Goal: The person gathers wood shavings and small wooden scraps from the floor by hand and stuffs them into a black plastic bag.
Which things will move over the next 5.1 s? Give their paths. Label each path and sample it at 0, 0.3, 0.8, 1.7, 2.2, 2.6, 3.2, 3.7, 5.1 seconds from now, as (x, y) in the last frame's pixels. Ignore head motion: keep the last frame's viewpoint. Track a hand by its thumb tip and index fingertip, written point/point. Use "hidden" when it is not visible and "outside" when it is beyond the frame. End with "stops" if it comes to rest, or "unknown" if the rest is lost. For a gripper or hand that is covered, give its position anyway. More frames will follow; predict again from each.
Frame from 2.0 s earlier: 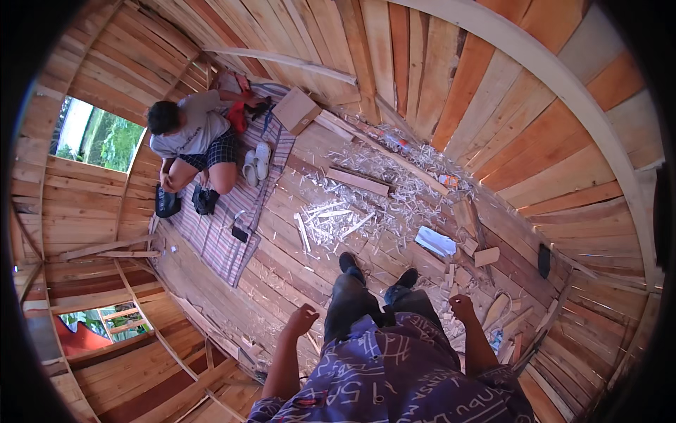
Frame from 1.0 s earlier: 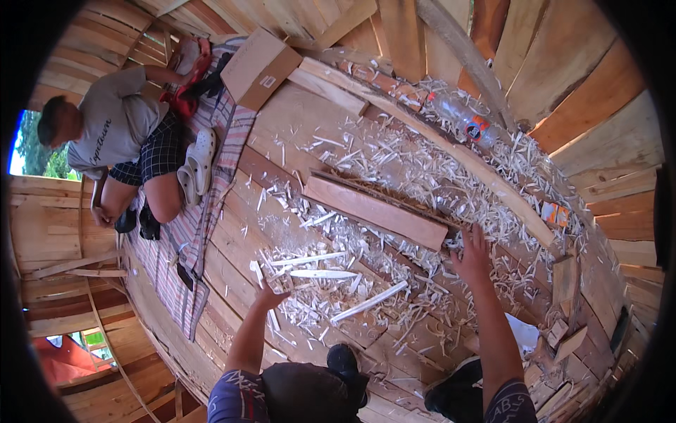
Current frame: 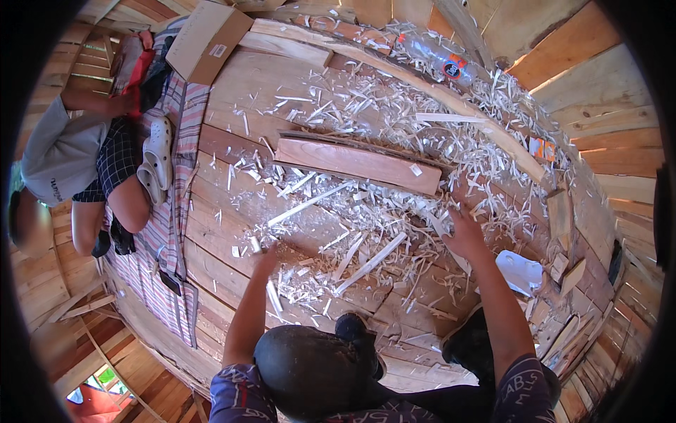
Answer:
thick pinkish wood slab: (359, 164) (359, 164) (359, 164) (346, 180) (266, 218) (270, 235) stops
clear plastic bottle with orange label: (438, 59) (438, 59) (438, 59) (438, 59) (438, 59) (438, 59) (453, 64) (399, 91) (360, 109)
pile of wood shavings: (354, 238) (370, 245) (413, 240) (412, 242) (401, 230) (401, 230) (401, 230) (401, 230) (425, 226)
left hand: (274, 241)/(264, 251) (341, 231)/(335, 225) (349, 240)/(338, 214) (327, 200)/(330, 158) (268, 249)/(246, 225) (281, 269)/(243, 234) (328, 397)/(287, 370) (345, 411)/(307, 388) (404, 176)/(383, 155)
right hand: (446, 238)/(453, 206) (406, 254)/(410, 225) (462, 263)/(458, 256) (450, 266)/(449, 255) (473, 248)/(473, 236) (481, 117)/(487, 92) (462, 99)/(476, 82) (417, 114)/(429, 91) (498, 264)/(502, 240)

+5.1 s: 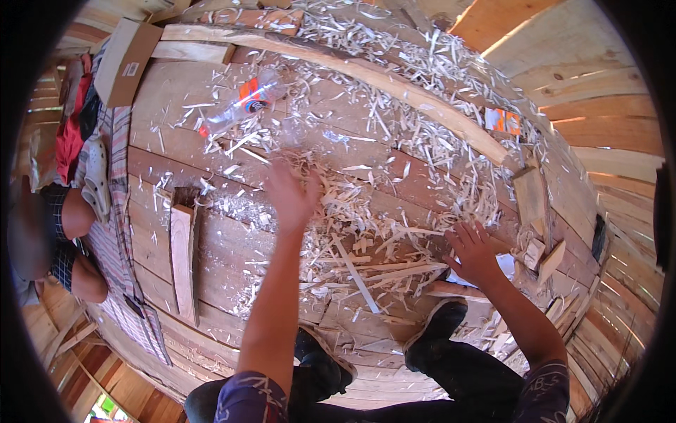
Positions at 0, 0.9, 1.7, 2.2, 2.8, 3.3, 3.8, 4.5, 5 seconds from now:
long narrow wooden plank: (359, 69) (359, 69) (336, 68) (277, 177) (168, 190) (162, 146) stops
pile of wood shavings: (354, 227) (401, 247) (407, 222) (407, 222) (407, 222) (407, 222) (407, 222) (421, 188) (411, 210)
left hand: (320, 173)/(293, 152) (382, 246)/(368, 221) (306, 225)/(283, 202) (305, 265)/(313, 255) (176, 287)/(170, 280) (278, 189)/(259, 159) (327, 198)/(281, 156) (325, 203)/(281, 161) (324, 206)/(281, 161)
right hand: (450, 260)/(453, 234) (364, 134)/(359, 105) (462, 149)/(467, 134) (323, 290)/(322, 281) (343, 219)/(344, 212) (372, 146)/(375, 129) (330, 53)/(324, 30) (450, 165)/(455, 155) (372, 99)/(372, 70)

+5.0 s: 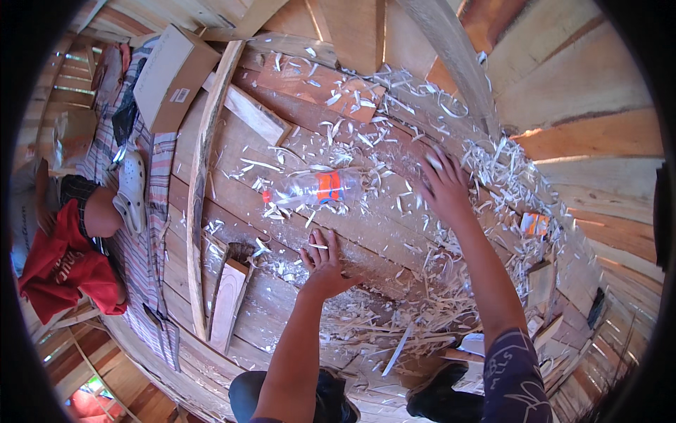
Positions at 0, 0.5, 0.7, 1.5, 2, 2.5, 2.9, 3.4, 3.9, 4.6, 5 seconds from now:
white paper sheet: (472, 345) (472, 345) (472, 345) (472, 345) (472, 345) (479, 319) (406, 323) stops
short reddish wooden batten: (463, 356) (463, 356) (463, 356) (463, 356) (463, 356) (425, 351) (423, 316) (411, 338) stops
pile of wood shavings: (438, 296) (443, 302) (447, 300) (434, 292) (434, 292) (434, 292) (434, 292) (463, 281) (457, 282) (460, 297) (460, 297)
left hand: (363, 280)/(327, 232) (360, 281)/(324, 231) (358, 276)/(325, 226) (326, 241)/(303, 202) (328, 241)/(307, 202) unknown
right hand: (424, 189)/(430, 159) (500, 311)/(514, 295) (464, 302)/(482, 285) (462, 358)/(476, 358) (488, 338)/(477, 349) (461, 328)/(469, 328) (420, 316)/(445, 308) (457, 306)/(480, 301) (465, 306)/(484, 300) (528, 299)/(542, 307) (538, 285)/(534, 299)

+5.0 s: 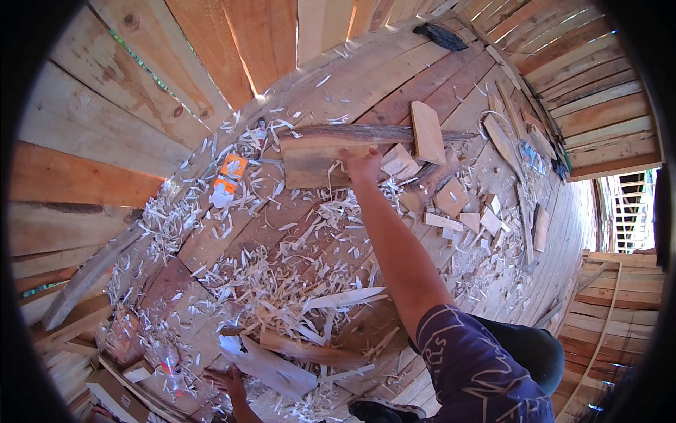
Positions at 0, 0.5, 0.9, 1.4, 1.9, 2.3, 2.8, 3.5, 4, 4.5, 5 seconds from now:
short reddish wooden batten: (312, 351) (312, 351) (312, 351) (312, 351) (312, 351) (312, 351) (312, 351) (312, 351) (312, 351) (293, 356) (177, 343)
flat rectangular tan board: (320, 165) (293, 164) (261, 167) (262, 173) stops
short board with angled end: (428, 132) (428, 132) (428, 132) (428, 132) (428, 132) (411, 119) stops
small square wood block: (399, 163) (399, 163) (399, 163) (398, 176) (402, 179) (397, 192) stops
short bark-edged wood offcut: (437, 178) (437, 178) (437, 178) (437, 178) (437, 178) (437, 178) (439, 204) (471, 221) stops
pointed pale wood slat: (344, 298) (344, 298) (344, 298) (344, 298) (344, 298) (344, 298) (344, 298) (346, 296) (245, 287) stops
left hand: (228, 369)/(199, 374) (223, 371)/(196, 375) (213, 369)/(190, 376) (214, 371)/(193, 372) (210, 377)/(181, 371) (209, 420)/(180, 409) (289, 350)/(256, 333) (315, 320)/(313, 292) (220, 320)/(206, 303) (291, 364)/(295, 347) (216, 362)/(192, 345)
right hand: (331, 151)/(355, 153) (320, 138)/(336, 145) (298, 149)/(304, 142) (410, 214)/(389, 192) (411, 191)/(412, 169) (408, 189)/(409, 162) (435, 256)/(430, 241) (463, 289)/(465, 276) (448, 332)/(450, 321) (447, 326)/(448, 316) (445, 314)/(444, 304)

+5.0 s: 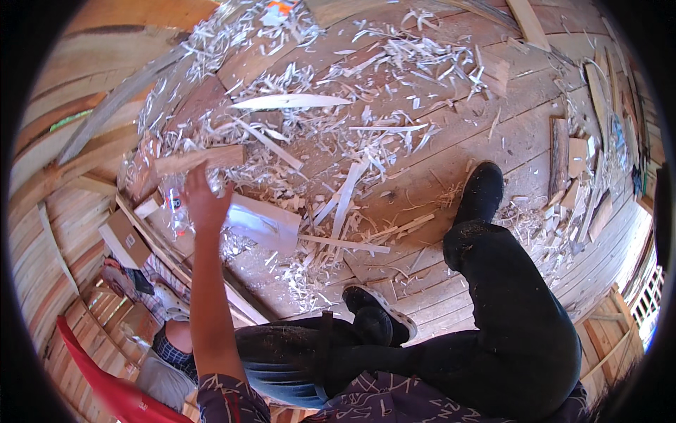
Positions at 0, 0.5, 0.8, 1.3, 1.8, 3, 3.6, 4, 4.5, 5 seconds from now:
thin pale wooden stick: (344, 243) (344, 243) (344, 243) (275, 215) (274, 187) (264, 196) (317, 127) (312, 130) (320, 143) (320, 143)
flat pale wood strip: (345, 200) (345, 200) (346, 197) (191, 176) (215, 176) stops
left hand: (230, 187)/(211, 162) (341, 233)/(313, 201) (335, 232)/(321, 213) (224, 205)/(210, 206) (214, 280)/(189, 251) (331, 363)/(316, 329) (342, 367)/(332, 337) (346, 372)/(336, 338) (349, 373)/(336, 336) (347, 371)/(330, 332)
right hand: (490, 242)/(494, 231) (494, 232)/(496, 221) (493, 227)/(494, 216) (494, 219)/(495, 207) (500, 219)/(500, 208) (318, 187)/(301, 170) (353, 159)/(358, 151) (351, 152)/(357, 146) (337, 126)/(336, 116) (293, 113)/(298, 94)

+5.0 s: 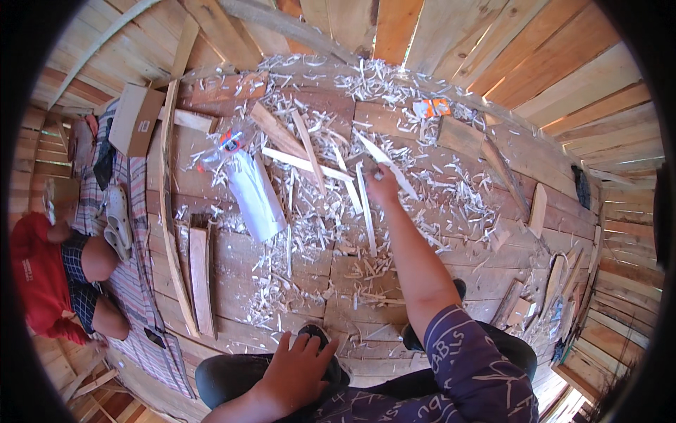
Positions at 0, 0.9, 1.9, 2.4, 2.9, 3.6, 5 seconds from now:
white paper sheet: (255, 196) (255, 196) (255, 196) (255, 196) (255, 196) (255, 196) (342, 174)
short reddish wooden batten: (279, 132) (279, 132) (279, 132) (279, 132) (279, 132) (279, 132) (295, 119)
flat rectangular tan board: (462, 137) (462, 137) (424, 176) (398, 235) stops
long bark-covered wood strip: (506, 174) (506, 174) (506, 174) (498, 183) (444, 239) (438, 256) (438, 256)
small grey-brown square piece: (362, 164) (405, 194) (444, 211) (461, 219) hidden hidden hidden
pile of wood shavings: (327, 190) (327, 190) (327, 190) (327, 190) (327, 190) (327, 190) (370, 162)
left hand: (326, 383)/(334, 341) (325, 374)/(323, 330) (325, 351)/(313, 309) (299, 355)/(281, 323) (305, 264)/(297, 234) (313, 270)/(302, 246) (368, 186)/(344, 180)
right hand: (366, 174)/(376, 165) (419, 202)/(424, 201) (429, 201)/(436, 167) (479, 183)/(498, 167) (421, 248)/(429, 225) (442, 240)/(446, 219) (445, 231)/(442, 202)

